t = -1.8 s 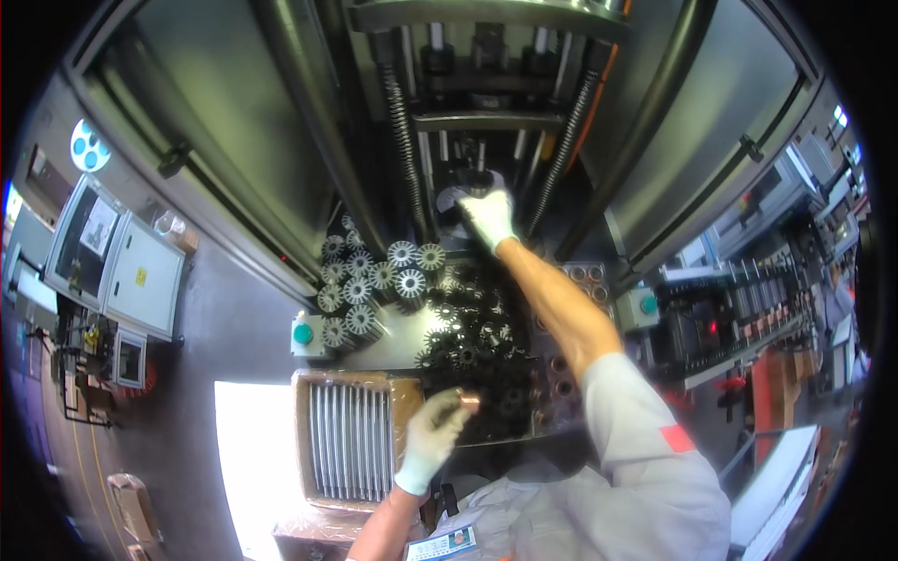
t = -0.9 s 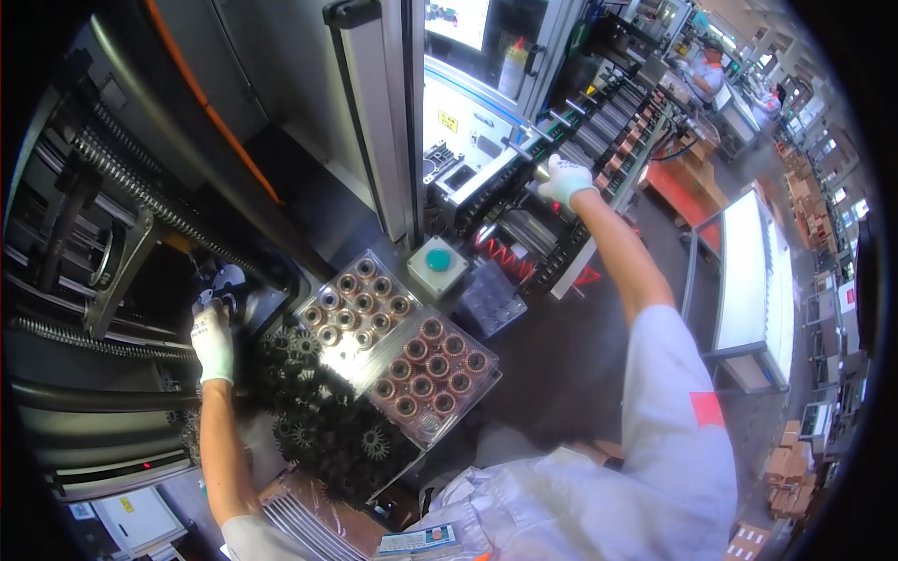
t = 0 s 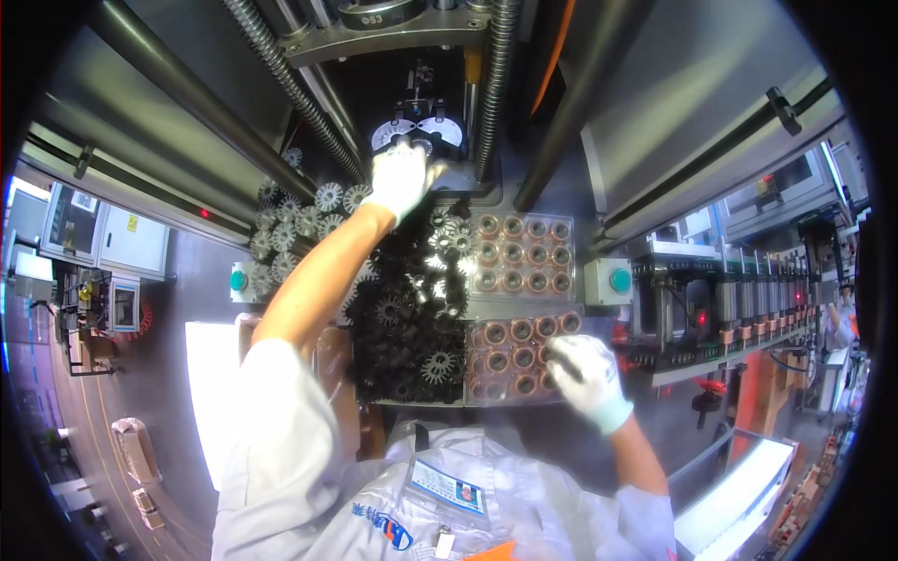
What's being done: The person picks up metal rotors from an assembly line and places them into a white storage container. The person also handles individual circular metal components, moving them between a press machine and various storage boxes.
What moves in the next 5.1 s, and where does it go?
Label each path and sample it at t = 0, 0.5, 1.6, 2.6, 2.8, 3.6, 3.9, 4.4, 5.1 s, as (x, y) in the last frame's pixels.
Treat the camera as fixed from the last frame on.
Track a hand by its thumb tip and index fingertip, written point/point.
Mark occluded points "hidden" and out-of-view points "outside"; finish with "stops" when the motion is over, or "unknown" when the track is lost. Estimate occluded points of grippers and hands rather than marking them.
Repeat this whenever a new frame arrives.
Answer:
black star-shaped end cap: hidden hidden (396, 254) (391, 103) hidden hidden hidden hidden hidden
slotted steel rotor core: hidden hidden (296, 287) (364, 128) (399, 78) (413, 115) stops
black star-shaped end cap: hidden hidden hidden hidden hidden hidden hidden (391, 224) (416, 93)
steel shaft: hidden hidden hidden hidden hidden hidden hidden (280, 346) (261, 385)
left hand: (439, 166)/(420, 149) (348, 199)/(337, 165) (299, 301)/(291, 286) (364, 160)/(340, 142) (401, 103)/(387, 78) (399, 168)/(383, 126) (303, 344)/(298, 326) (290, 357)/(277, 344) (274, 398)/(277, 393)
right hand: (554, 365)/(555, 343) (439, 301)/(435, 274) (423, 255)/(414, 241) (436, 171)/(444, 146) (472, 252)/(470, 232) (377, 238)/(382, 214) (386, 235)/(389, 223) (392, 227)/(387, 217) (429, 94)/(426, 78)

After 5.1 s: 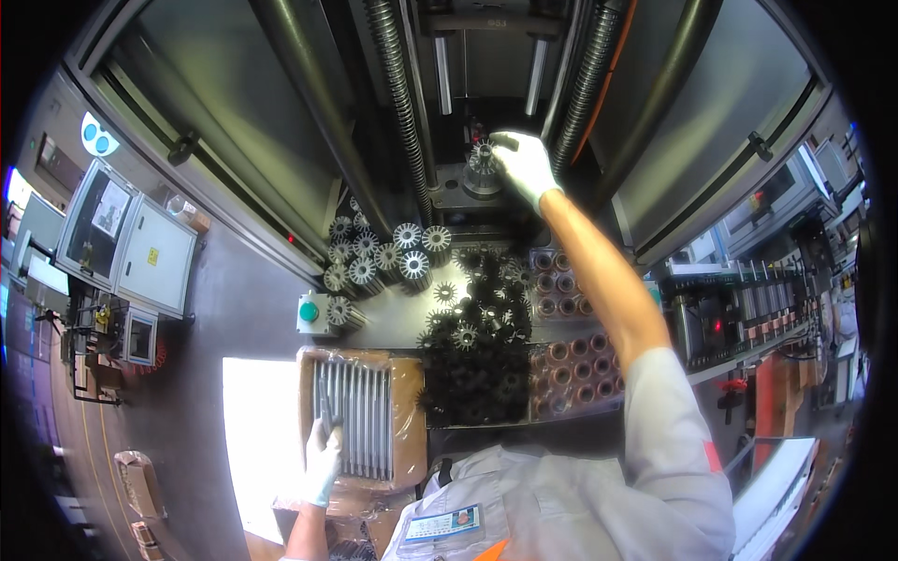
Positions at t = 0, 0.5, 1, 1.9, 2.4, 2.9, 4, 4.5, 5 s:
steel shaft: (326, 414) (413, 238) (471, 80) (482, 62) hidden hidden hidden hidden hidden
copper commutator ring: hidden hidden hidden hidden (568, 381) (615, 400) (744, 398) (733, 419) (722, 438)
red air blow gun: (733, 383) (733, 383) (733, 383) (733, 383) (733, 383) (728, 381) (807, 384) (824, 345) (812, 381)
left hand: (340, 427)/(340, 423) (430, 266)/(427, 255) (461, 65)/(460, 82) (563, 400)/(566, 381) (565, 397)/(569, 384) (620, 405)/(608, 398) (750, 399)/(737, 399) (752, 413)/(743, 410) (729, 437)/(714, 438)
right hand: (498, 149)/(493, 135) (506, 171)/(486, 153) (609, 329)/(605, 313) (649, 322)/(642, 305) (700, 414)/(702, 402) (723, 389)/(731, 372) (801, 383)/(801, 382) (821, 341)/(819, 346) (808, 380)/(806, 380)

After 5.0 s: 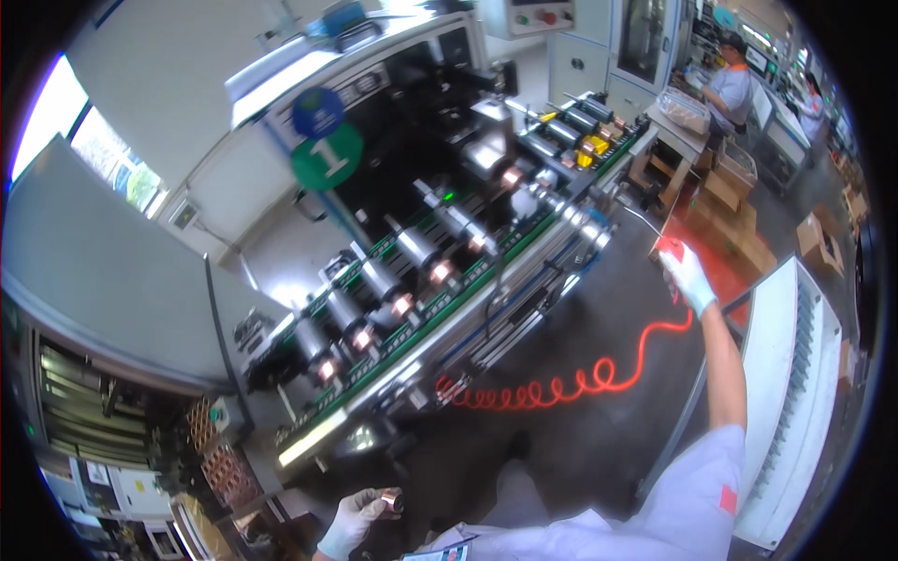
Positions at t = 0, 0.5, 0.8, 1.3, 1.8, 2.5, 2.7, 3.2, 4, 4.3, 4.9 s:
slotted steel rotor core: hidden hidden hidden hidden hidden (147, 391) (142, 390) (189, 445) hidden hidden hidden
copper commutator ring: (391, 499) outside outside (238, 546) (199, 523) (179, 505) (174, 498) (157, 400) (163, 399) (165, 398) (166, 391)
red air blow gun: (669, 248) (473, 398) (407, 408) (387, 419) (387, 419) (387, 419) (387, 419) (387, 419) hidden hidden hidden
left hand: (382, 501)/(394, 497) outside outside (244, 549)/(251, 543) (204, 528)/(213, 522) (183, 507)/(195, 506) (178, 500)/(190, 500) (163, 401)/(162, 402) (181, 401)/(173, 391) (173, 407)/(168, 396) (170, 486)/(161, 476)
right hand: (662, 252)/(661, 252) (467, 408)/(479, 385) (416, 413)/(417, 387) (302, 414)/(299, 390) (169, 425)/(166, 397) (156, 393)/(160, 373) (149, 391)/(151, 368) (205, 459)/(209, 428) (276, 386)/(268, 360) (194, 464)/(187, 449) (192, 451)/(189, 443)

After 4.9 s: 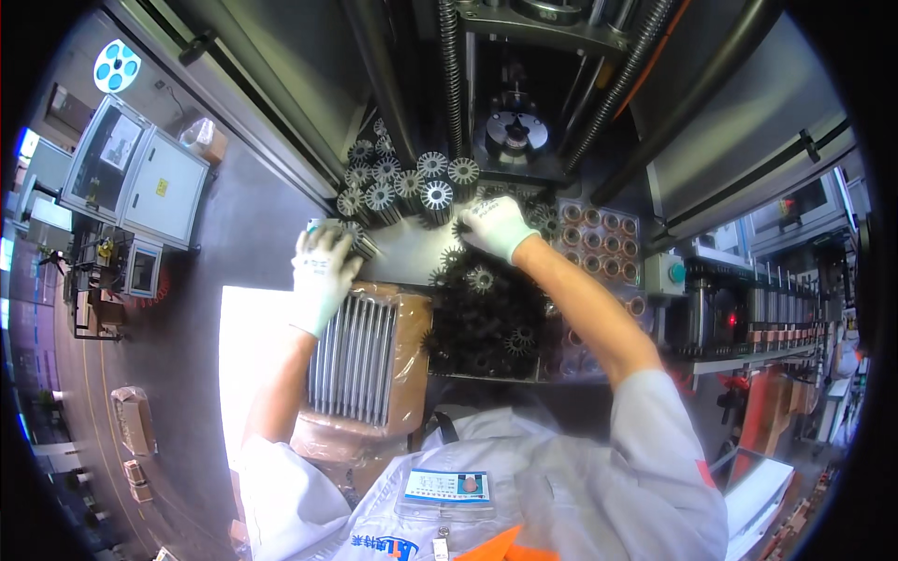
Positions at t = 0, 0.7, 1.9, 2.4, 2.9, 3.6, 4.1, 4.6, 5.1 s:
slotted steel rotor core: (355, 243) (363, 242) (525, 76) (517, 107) stops
black star-shaped end cap: (464, 224) (541, 146) hidden hidden hidden hidden hidden hidden hidden
black star-shaped end cap: hidden hidden hidden hidden hidden (497, 229) (521, 86) (523, 91) (517, 93)
steel shaft: hidden hidden hidden hidden hidden (363, 316) (351, 349) (406, 190) outside
left hand: (352, 260)/(346, 231) (359, 266)/(349, 250) (521, 85)/(517, 62) (504, 150)/(501, 105) (391, 329)/(385, 309) (382, 318)/(371, 300) (368, 377)/(364, 362) (425, 228)/(415, 207) outside/(535, 3)
right hand: (465, 236)/(465, 219) (555, 149)/(548, 132) (534, 252)/(527, 236) (488, 271)/(478, 248) (457, 291)/(441, 276) (507, 249)/(498, 237) (537, 89)/(529, 78) (546, 111)/(527, 90) (663, 329)/(661, 313)

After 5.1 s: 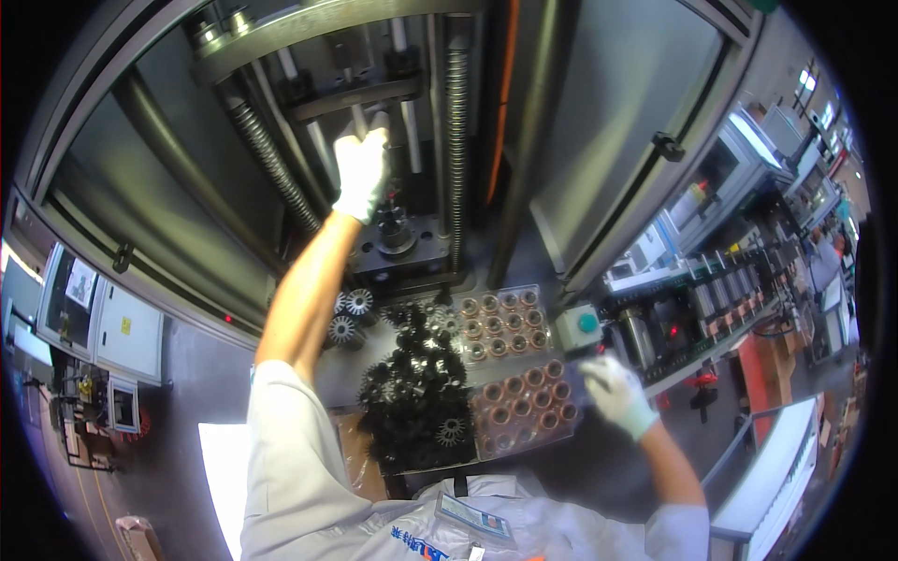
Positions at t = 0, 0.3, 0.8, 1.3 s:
steel shaft: (362, 129) (376, 153) (392, 137) hidden
left hand: (384, 116)/(385, 123) (375, 108)/(370, 137) (598, 328)/(602, 310) (575, 297)/(567, 281)
right hand: (590, 382)/(584, 368) (632, 433)/(629, 422) (626, 445)/(624, 431) (688, 480)/(685, 472)

